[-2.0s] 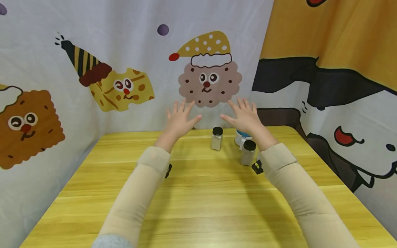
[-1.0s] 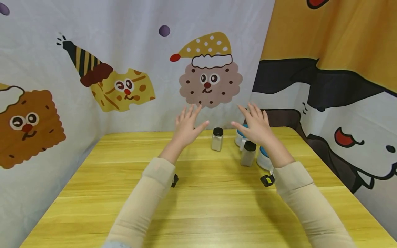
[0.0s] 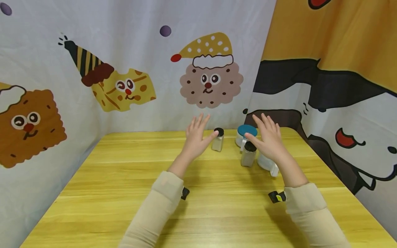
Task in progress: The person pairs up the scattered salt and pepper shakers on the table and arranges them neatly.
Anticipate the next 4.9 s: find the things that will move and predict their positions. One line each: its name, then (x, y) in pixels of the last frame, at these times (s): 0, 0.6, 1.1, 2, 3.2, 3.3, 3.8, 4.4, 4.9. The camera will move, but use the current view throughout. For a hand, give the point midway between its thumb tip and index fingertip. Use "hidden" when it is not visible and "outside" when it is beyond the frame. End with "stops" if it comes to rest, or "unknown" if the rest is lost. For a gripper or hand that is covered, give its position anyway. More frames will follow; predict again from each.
right hand: (251, 125) (261, 129) (266, 132) (277, 134) (280, 143) (280, 143) (280, 146) (278, 149) (278, 151)

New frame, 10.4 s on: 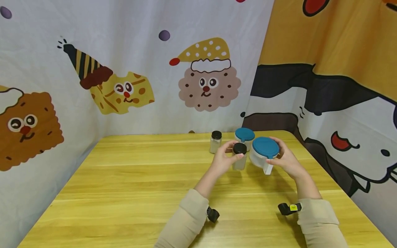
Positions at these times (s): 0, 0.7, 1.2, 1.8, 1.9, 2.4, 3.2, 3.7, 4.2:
glass shaker with black cap: (239, 156) (231, 154) (227, 154) (222, 155) (221, 155) (215, 155) (202, 156) (193, 156) (180, 158)
white seasoning pot with blue lid: (264, 153) (258, 152) (255, 152) (251, 151) (251, 152) (246, 152) (240, 155) (235, 156) (225, 158)
left hand: (243, 149) (234, 146) (229, 146) (224, 147) (223, 147) (216, 147) (203, 149) (193, 150) (180, 151)
right hand: (270, 148) (263, 148) (260, 147) (256, 147) (256, 147) (251, 148) (244, 150) (239, 152) (228, 154)

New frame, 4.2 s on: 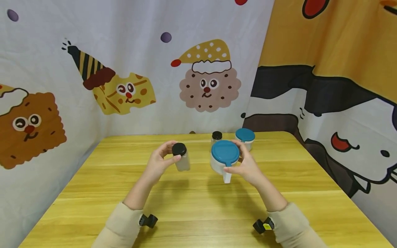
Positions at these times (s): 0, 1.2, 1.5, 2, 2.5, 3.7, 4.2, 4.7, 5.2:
glass shaker with black cap: (181, 157) (160, 159) (156, 160) (153, 161) (150, 163) (144, 167) stops
white seasoning pot with blue lid: (225, 158) (204, 160) (199, 160) (192, 162) (186, 164) (176, 168) (173, 169) (170, 170) (169, 171)
left hand: (180, 150) (158, 153) (155, 154) (152, 155) (148, 156) (142, 160) (142, 161) stops
right hand: (228, 154) (207, 156) (201, 157) (194, 159) (187, 160) (176, 164) (174, 165) (171, 166) (170, 167)

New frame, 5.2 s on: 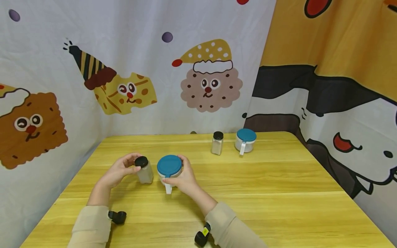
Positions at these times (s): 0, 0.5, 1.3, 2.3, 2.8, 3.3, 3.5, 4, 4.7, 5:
left hand: (142, 163) (141, 164) (140, 164) (141, 165) (141, 165) (141, 162) (141, 161) (142, 160) (140, 156) (140, 154)

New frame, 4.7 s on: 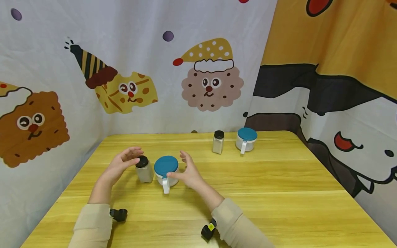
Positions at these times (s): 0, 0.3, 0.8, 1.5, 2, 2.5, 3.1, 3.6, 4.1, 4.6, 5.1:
left hand: (141, 155) (141, 153) (143, 151) (145, 149) (148, 148) (153, 149) (164, 152) (172, 151) unknown

